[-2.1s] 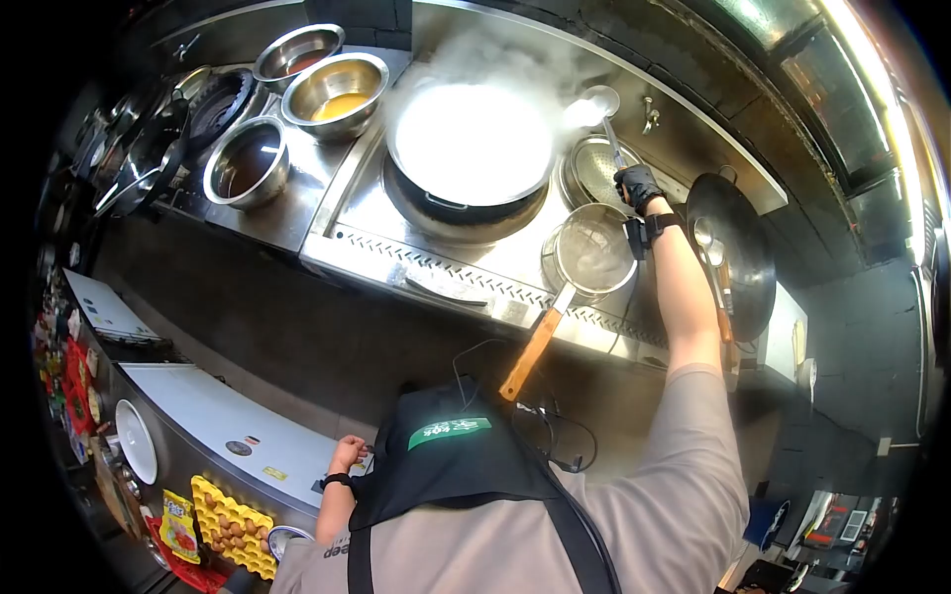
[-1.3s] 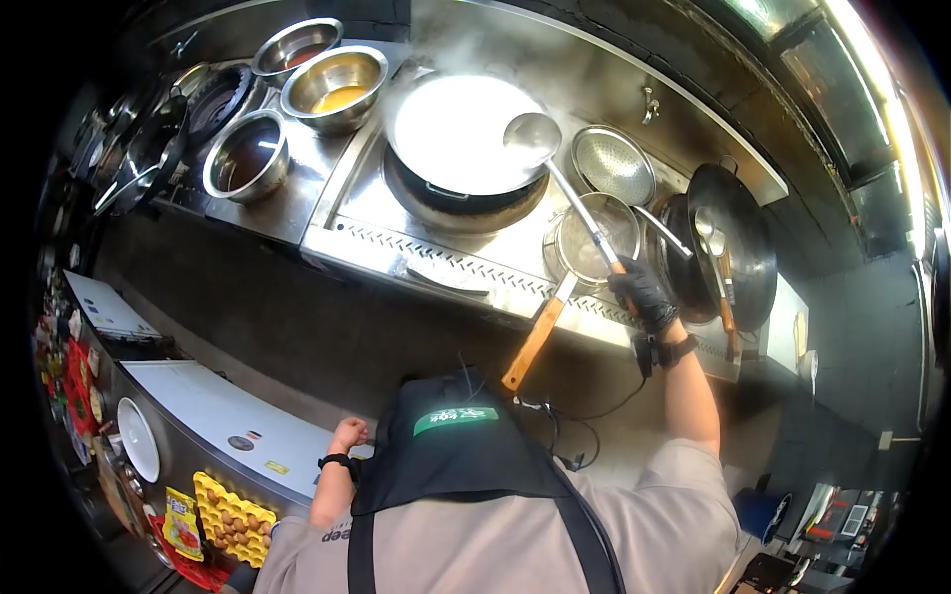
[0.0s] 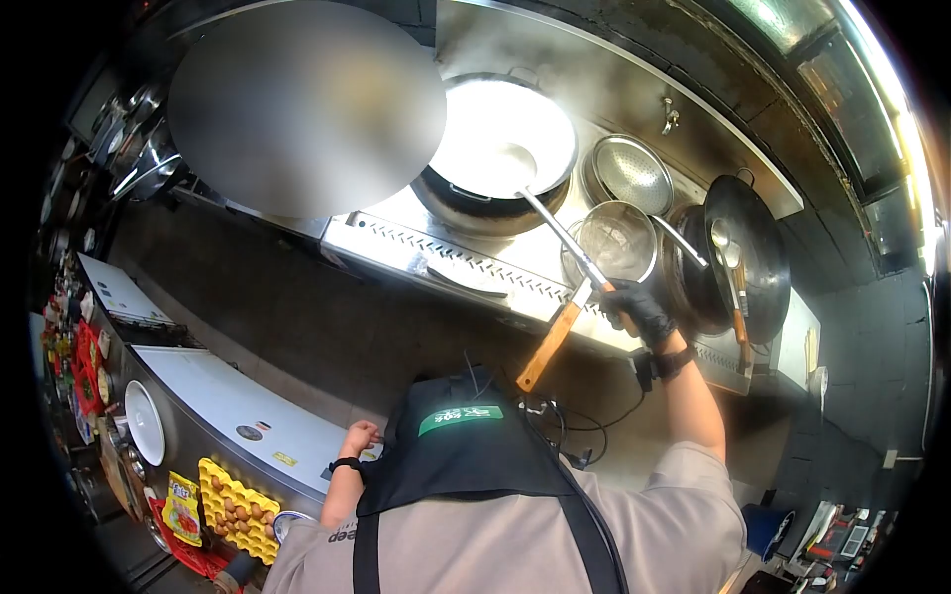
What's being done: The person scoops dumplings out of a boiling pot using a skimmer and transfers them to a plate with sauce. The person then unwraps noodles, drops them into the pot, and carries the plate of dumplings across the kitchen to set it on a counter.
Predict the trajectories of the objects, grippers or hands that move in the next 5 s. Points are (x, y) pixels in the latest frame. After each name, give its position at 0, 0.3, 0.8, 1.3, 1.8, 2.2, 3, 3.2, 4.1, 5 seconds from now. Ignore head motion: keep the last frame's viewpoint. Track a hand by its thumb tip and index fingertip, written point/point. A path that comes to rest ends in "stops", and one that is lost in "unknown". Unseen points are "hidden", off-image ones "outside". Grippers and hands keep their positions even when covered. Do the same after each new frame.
steel ladle with wooden grip: (513, 168) (514, 172) (562, 104) (600, 97) (563, 117) (541, 159) (460, 158) (450, 158) (588, 108) (557, 132)
left hand: (375, 426)/(377, 429) (375, 427)/(376, 429) (376, 430)/(377, 432) (379, 452)/(380, 453) (377, 435)/(379, 438) (374, 424)/(376, 427) (368, 434)/(370, 435) (368, 437)/(370, 438) (373, 442)/(375, 444) (374, 428)/(376, 430)
right hand: (608, 298)/(600, 296) (613, 302)/(607, 297) (650, 203)/(639, 206) (631, 168)/(636, 172) (640, 252)/(637, 241) (621, 294)/(618, 293) (553, 279)/(545, 276) (541, 269)/(537, 266) (629, 170)/(629, 173) (635, 266)/(632, 257)

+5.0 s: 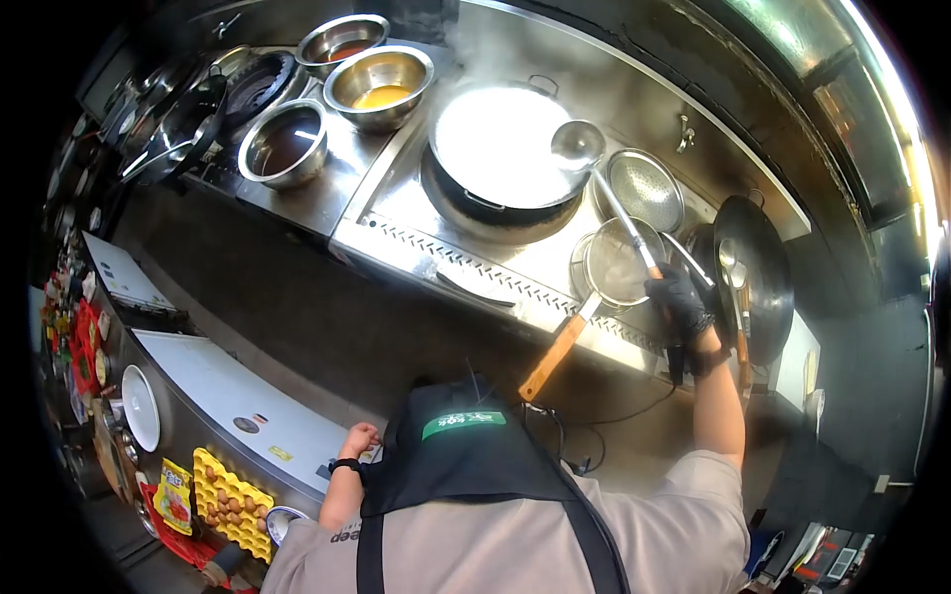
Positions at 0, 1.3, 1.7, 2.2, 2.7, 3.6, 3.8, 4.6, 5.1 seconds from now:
steel ladle with wooden grip: (580, 147) (457, 139) (528, 74) (629, 108) (633, 110) (579, 204) (568, 225) (531, 165) (611, 118)
left hand: (375, 430)/(377, 431) (373, 439)/(375, 441) (375, 439)/(376, 440) (377, 433)/(379, 434) (389, 418)/(392, 419) (373, 409)/(376, 410) (378, 411)/(381, 413) (338, 489)/(341, 490) (375, 490)/(377, 491)
right hand: (648, 285)/(646, 276) (537, 218)/(536, 222) (600, 158)/(594, 161) (642, 177)/(643, 184) (669, 225)/(667, 220) (610, 303)/(610, 306) (597, 291)/(597, 300) (629, 271)/(617, 272) (664, 207)/(660, 205)

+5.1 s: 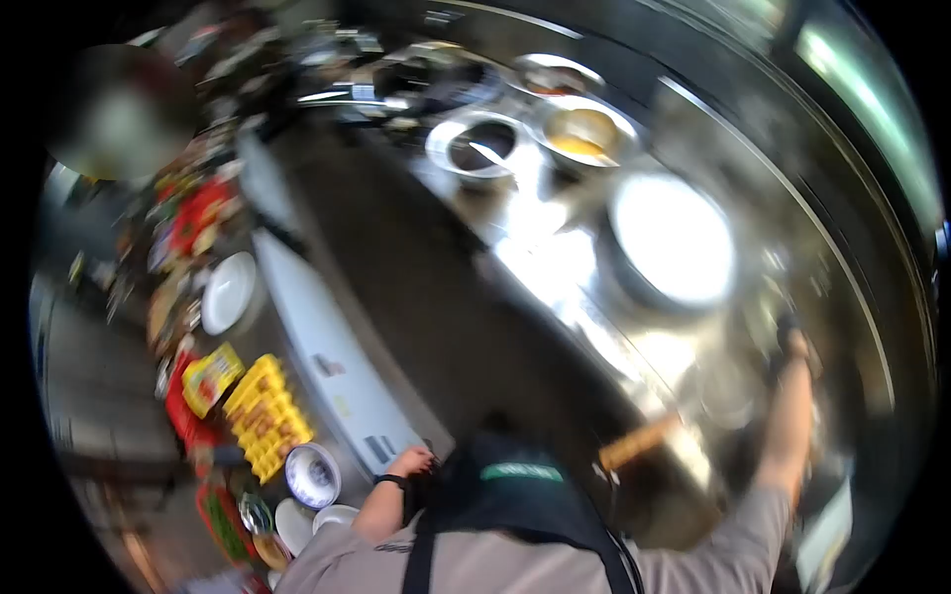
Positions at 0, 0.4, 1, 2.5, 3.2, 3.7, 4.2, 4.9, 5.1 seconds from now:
steel ladle with wooden grip: (769, 220) (795, 212) (724, 266) (771, 224) (788, 269) (782, 299) (781, 259) (789, 238) (787, 288)
left hand: (431, 457)/(432, 459) (468, 436)/(467, 438) (465, 423)/(465, 425) (457, 419)/(458, 421) (490, 409)/(492, 410) (479, 407)/(481, 409) (471, 407)/(471, 410) stops
right hand: (783, 314)/(780, 312) (794, 314)/(796, 313) (744, 384)/(741, 383) (772, 270)/(770, 270) (793, 341)/(794, 345) (784, 359)/(781, 362) (801, 340)/(797, 342) (784, 344)/(786, 343) (774, 370)/(775, 369)

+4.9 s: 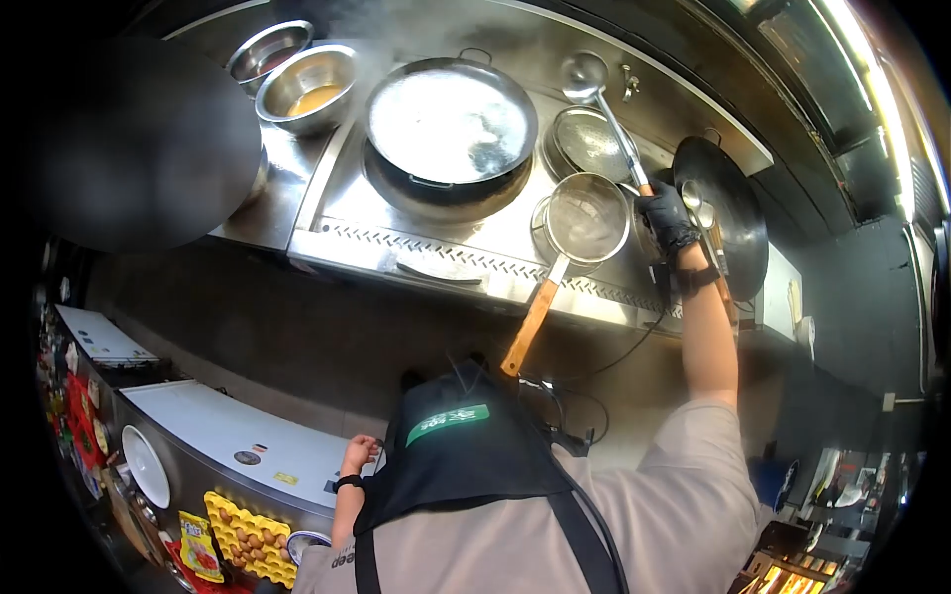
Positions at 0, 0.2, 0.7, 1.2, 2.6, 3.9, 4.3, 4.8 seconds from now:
steel ladle with wooden grip: (584, 79) (610, 131) (616, 134) (616, 149) stops
large perforated steel skimmer: (593, 146) (593, 146) (593, 146) (647, 151) (681, 152) (566, 140) (612, 153) (598, 204)
left hand: (372, 440)/(375, 441) (371, 435)/(375, 434) (450, 431)/(452, 430) (491, 432)/(493, 429) (456, 453)/(459, 451) (441, 590)/(438, 587) outside outside
right hand: (636, 199)/(638, 195) (640, 227)/(640, 224) (655, 218)/(655, 224) (690, 210)/(690, 210) (694, 205)/(698, 195) (645, 224)/(645, 182) (662, 245)/(663, 203) (651, 292)/(653, 255)

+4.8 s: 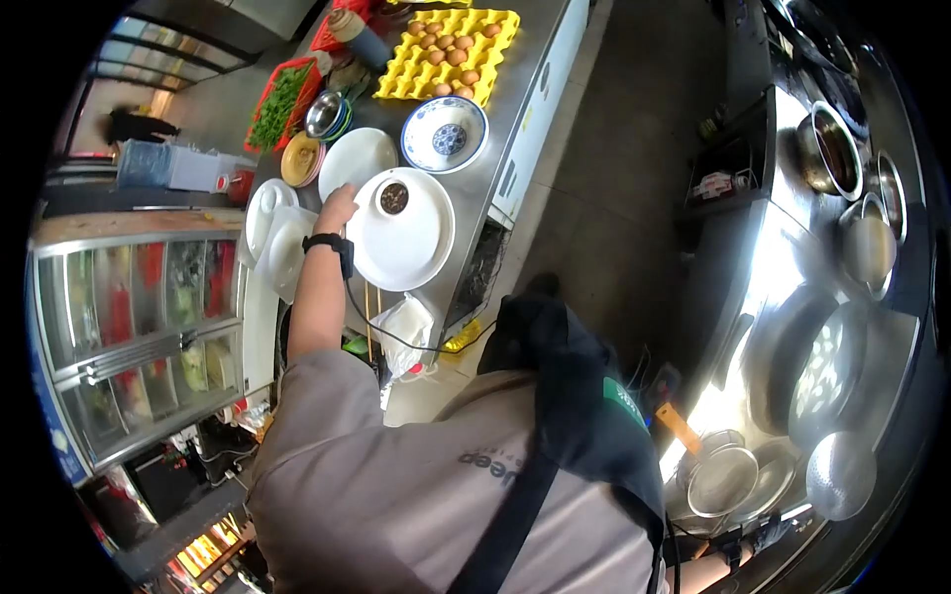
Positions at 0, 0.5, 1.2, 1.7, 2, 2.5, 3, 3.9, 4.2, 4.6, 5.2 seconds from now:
large perforated steel skimmer: (841, 475) (842, 459) (842, 445) (843, 449) (856, 449) (877, 441) (869, 446) (870, 399) (876, 393) (882, 410) (864, 428)
white plate with sauce compartment: (398, 227) (406, 218) (404, 214) (417, 215) (461, 214) (627, 252) (739, 287) (789, 310) (792, 307) (807, 296) (805, 298)
batch of boiled dumplings: (820, 371) (820, 371) (820, 371) (820, 371) (820, 371) (820, 371) (820, 371) (846, 348) (851, 346) (854, 358) (829, 377)
left hand: (355, 204)/(352, 193) (370, 198)/(369, 191) (371, 187)/(378, 181) (376, 191)/(384, 184) (407, 188)/(415, 175) (586, 228)/(593, 209) (713, 272)/(716, 254) (764, 284)/(767, 270) (766, 281)/(769, 267) (781, 269)/(784, 256) (781, 271)/(783, 259)
right hand: (779, 512)/(792, 512) (780, 497)/(792, 496) (779, 487)/(791, 486) (782, 490)/(794, 488) (796, 485)/(802, 488) (816, 475)/(833, 476) (814, 481)/(830, 480) (839, 410)/(838, 412) (845, 404)/(845, 405) (841, 428)/(843, 425) (813, 461)/(819, 452)

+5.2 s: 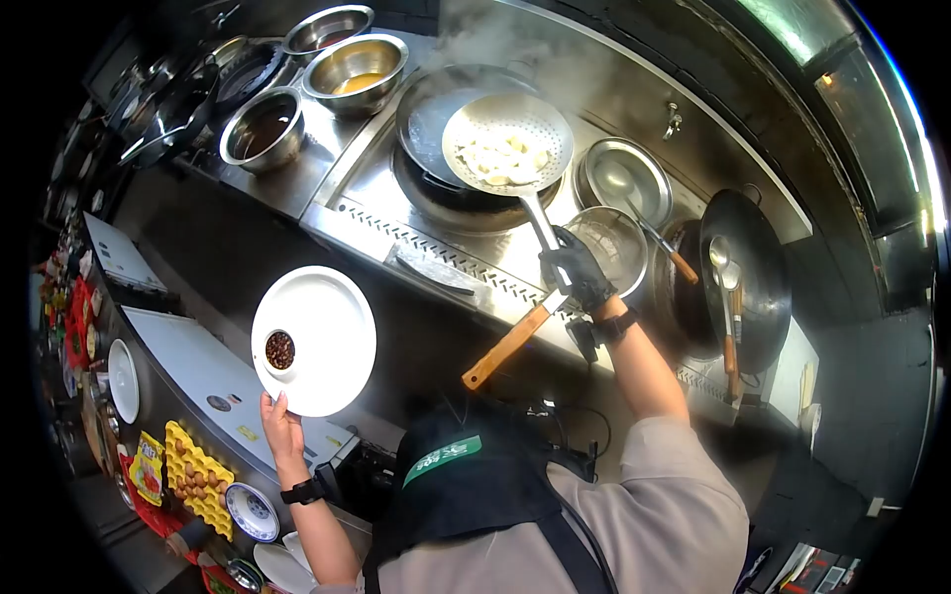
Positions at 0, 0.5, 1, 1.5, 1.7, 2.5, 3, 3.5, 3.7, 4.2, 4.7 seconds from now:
large perforated steel skimmer: (508, 146) (507, 172) (315, 302) (278, 483) (318, 551) outside outside outside outside outside outside
white plate with sauce compartment: (314, 340) (311, 348) (283, 396) (298, 510) (346, 565) outside outside stops
batch of boiled dumplings: (504, 157) (522, 163) (396, 219) (323, 334) (322, 393) (337, 545) (325, 550) (323, 553) (327, 561) (349, 584) (354, 576)
left hand: (283, 394)/(278, 383) (286, 407)/(278, 392) (277, 434)/(273, 428) (316, 538)/(312, 535) (371, 586)/(366, 584) outside outside stops
right hand: (544, 255)/(544, 230) (543, 280)/(540, 257) (461, 425)/(449, 385) (444, 543)/(420, 509) (479, 566)/(453, 543) outside outside outside outside outside outside

